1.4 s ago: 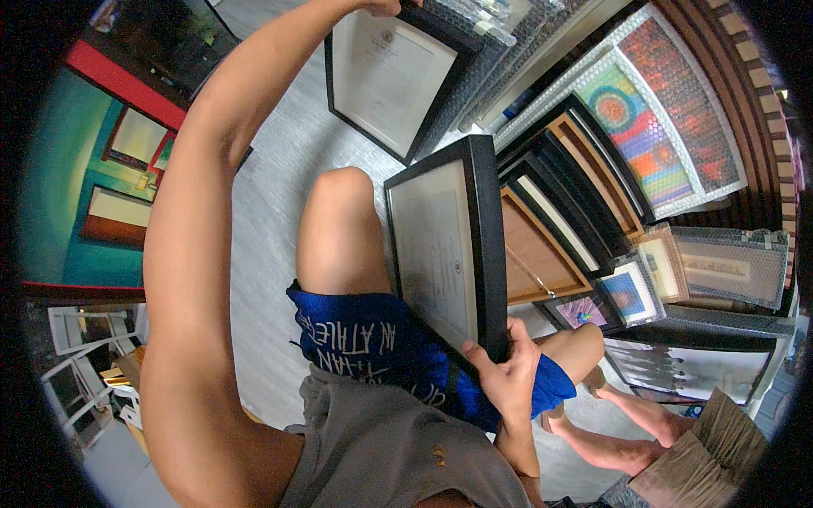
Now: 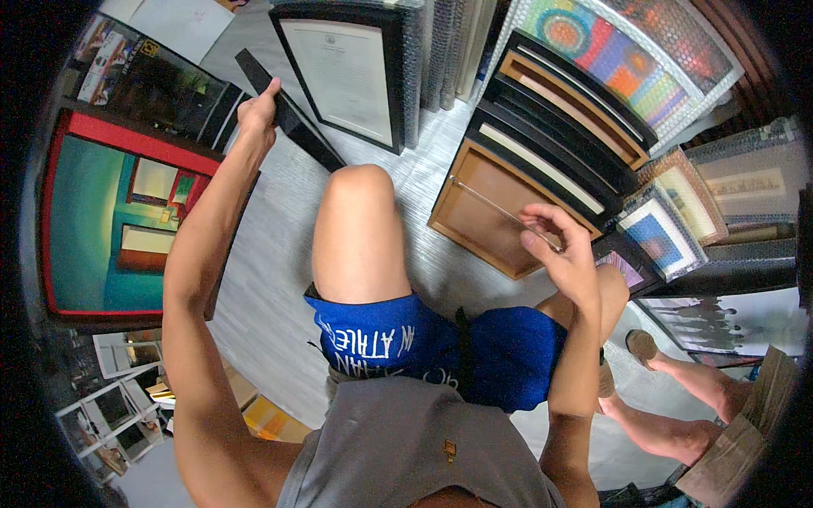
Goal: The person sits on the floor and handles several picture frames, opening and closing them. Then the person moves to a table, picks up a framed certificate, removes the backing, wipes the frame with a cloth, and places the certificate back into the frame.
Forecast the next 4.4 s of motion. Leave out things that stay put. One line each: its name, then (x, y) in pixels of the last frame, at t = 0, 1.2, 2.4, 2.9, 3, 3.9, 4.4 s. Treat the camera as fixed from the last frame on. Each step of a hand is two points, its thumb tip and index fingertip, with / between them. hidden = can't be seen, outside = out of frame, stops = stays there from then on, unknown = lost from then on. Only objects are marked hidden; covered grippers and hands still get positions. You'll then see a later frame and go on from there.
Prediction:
black picture frame with pale document: (290, 112) (354, 90) hidden hidden hidden hidden hidden
left hand: (278, 79)/(280, 94) (321, 42)/(326, 38) (590, 384)/(576, 368) outside outside outside outside
right hand: (523, 238)/(527, 212) (522, 250)/(531, 225) outside outside outside outside outside

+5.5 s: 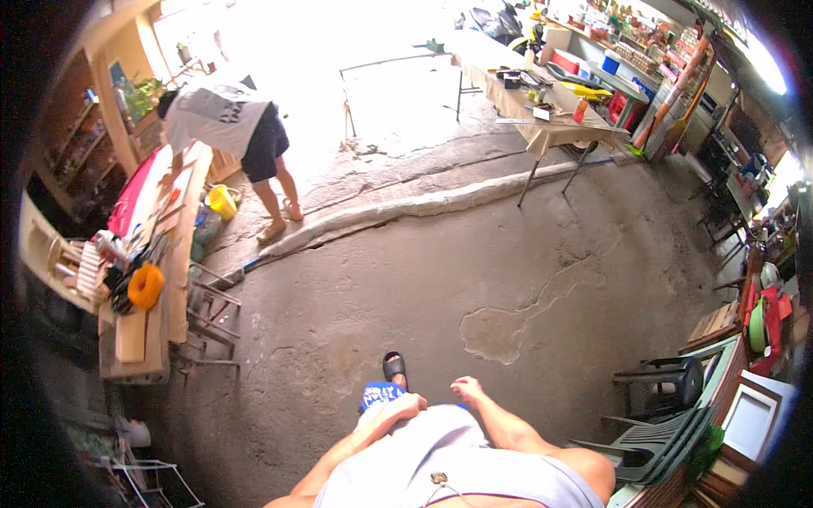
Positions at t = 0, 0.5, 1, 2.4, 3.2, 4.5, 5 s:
roll of brown tape: hidden hidden (493, 60) (504, 56) (509, 54) (498, 49) hidden
left hand: (417, 420)/(419, 417) (404, 266)/(412, 271) (415, 145)/(414, 144) (491, 78)/(508, 72) (497, 74)/(507, 69) (456, 61)/(453, 64) (399, 64)/(393, 69)
right hand: (451, 386)/(455, 382) (475, 331)/(475, 337) (450, 130)/(452, 132) (523, 92)/(536, 98) (495, 82)/(509, 82) (492, 48)/(495, 46) (443, 48)/(443, 46)

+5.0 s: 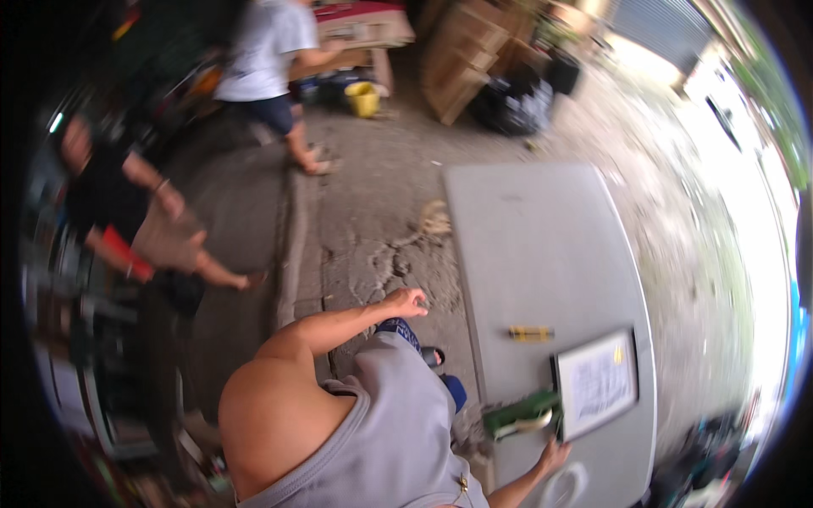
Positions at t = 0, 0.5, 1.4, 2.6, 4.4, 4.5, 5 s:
left hand: (425, 314)/(421, 300) (358, 380)/(355, 379) (310, 306)/(314, 301) (337, 163)/(341, 165) (561, 343)/(561, 337) (562, 344)/(562, 337) (581, 341)/(578, 334)
right hand: (550, 437)/(565, 438) (514, 397)/(527, 399) (502, 463)/(510, 476) (404, 260)/(405, 268) (576, 417)/(570, 429) (577, 419)/(571, 430) (589, 428)/(584, 432)

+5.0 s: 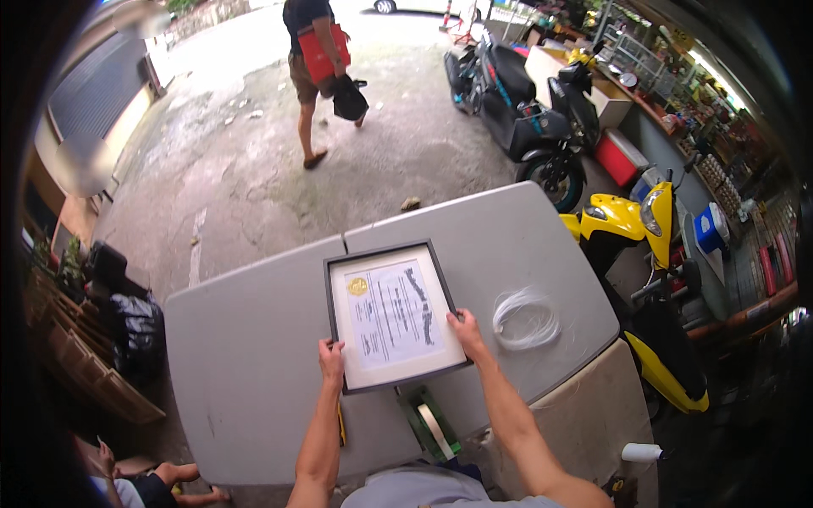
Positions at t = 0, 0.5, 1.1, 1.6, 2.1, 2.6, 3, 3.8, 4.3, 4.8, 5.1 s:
black glass-front frame with brown backing: (395, 315) (490, 361) (529, 391) (525, 404) (514, 396) (517, 388) (509, 386) (511, 396) (518, 403) (578, 392) (557, 252)
matted certificate with gold seal: (395, 315) (490, 361) (528, 389) (525, 404) (514, 396) (517, 388) (509, 386) (511, 396) (520, 400) (577, 379) hidden
left hand: (340, 344)/(333, 342) (405, 341)/(402, 334) (428, 313)/(421, 304) (418, 343)/(415, 317) (389, 351)/(387, 346) (404, 318)/(402, 344) (413, 311)/(409, 335) (394, 455)/(431, 431) (408, 486)/(447, 459) (457, 466)/(488, 400) (423, 266)/(473, 265)
right hand: (448, 317)/(454, 313) (528, 415)/(523, 411) (534, 474)/(524, 467) (528, 496)/(524, 472) outside/(521, 475) (516, 492)/(513, 476) (498, 491)/(488, 475) (491, 494)/(493, 482) (498, 490)/(506, 481) (497, 451)/(523, 423) (445, 266)/(478, 280)

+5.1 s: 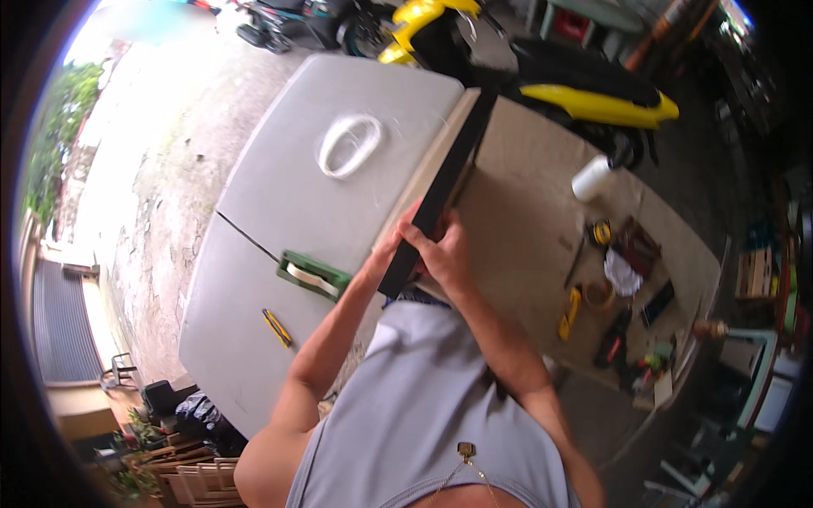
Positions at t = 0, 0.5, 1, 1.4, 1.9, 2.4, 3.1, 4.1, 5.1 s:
black glass-front frame with brown backing: (441, 190) (391, 183) (396, 186) (437, 195) (475, 232) (515, 181) (522, 215) (515, 229) (530, 198)
matted certificate with gold seal: hidden hidden hidden hidden (470, 231) (511, 186) (510, 226) hidden (520, 211)
left hand: (396, 233)/(418, 205) (347, 192)/(376, 191) (353, 172)/(393, 172) (397, 176)/(423, 164) (431, 186)/(448, 200) (434, 127)/(458, 130) (422, 176)/(442, 161) (403, 183)/(438, 182) (432, 139)/(461, 141)
right hand: (404, 226)/(424, 214) (334, 203)/(359, 196) (356, 181)/(394, 159) (432, 163)/(452, 158) (516, 233)/(516, 202) (579, 250)/(588, 212) (620, 298)/(620, 255) (604, 308)/(592, 279) (618, 256)/(611, 240)

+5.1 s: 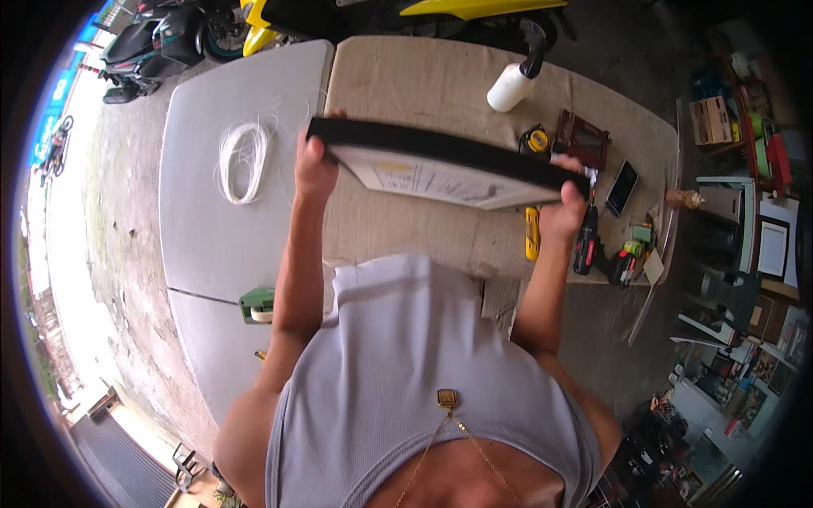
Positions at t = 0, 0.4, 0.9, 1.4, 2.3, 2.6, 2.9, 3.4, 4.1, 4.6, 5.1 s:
black glass-front frame with brown backing: (445, 163) (443, 178) (432, 230) (437, 205) (451, 149) (463, 129) (458, 127) (457, 132) (468, 134) (446, 189) (421, 260)
matted certificate with gold seal: (438, 182) (439, 196) (432, 217) (427, 233) (417, 263) (407, 262) (330, 280) (252, 372) (274, 388) stops
left hand: (308, 148)/(346, 123) (306, 170)/(337, 151) (313, 234)/(338, 194) (318, 207)/(303, 168) (343, 253)/(362, 224) (362, 191)/(371, 202) (221, 234)/(252, 250) (245, 455)/(244, 431) (304, 382)/(309, 375) (325, 161)/(348, 157) (348, 240)/(353, 226)
right hand: (568, 194)/(556, 171) (565, 213)/(557, 195) (550, 263)/(548, 235) (557, 245)/(548, 224) (578, 158)/(563, 132) (588, 125)/(564, 109) (582, 107)/(562, 93) (584, 96)/(564, 85) (596, 120)/(576, 101) (577, 227)/(558, 197) (518, 252)/(505, 238)

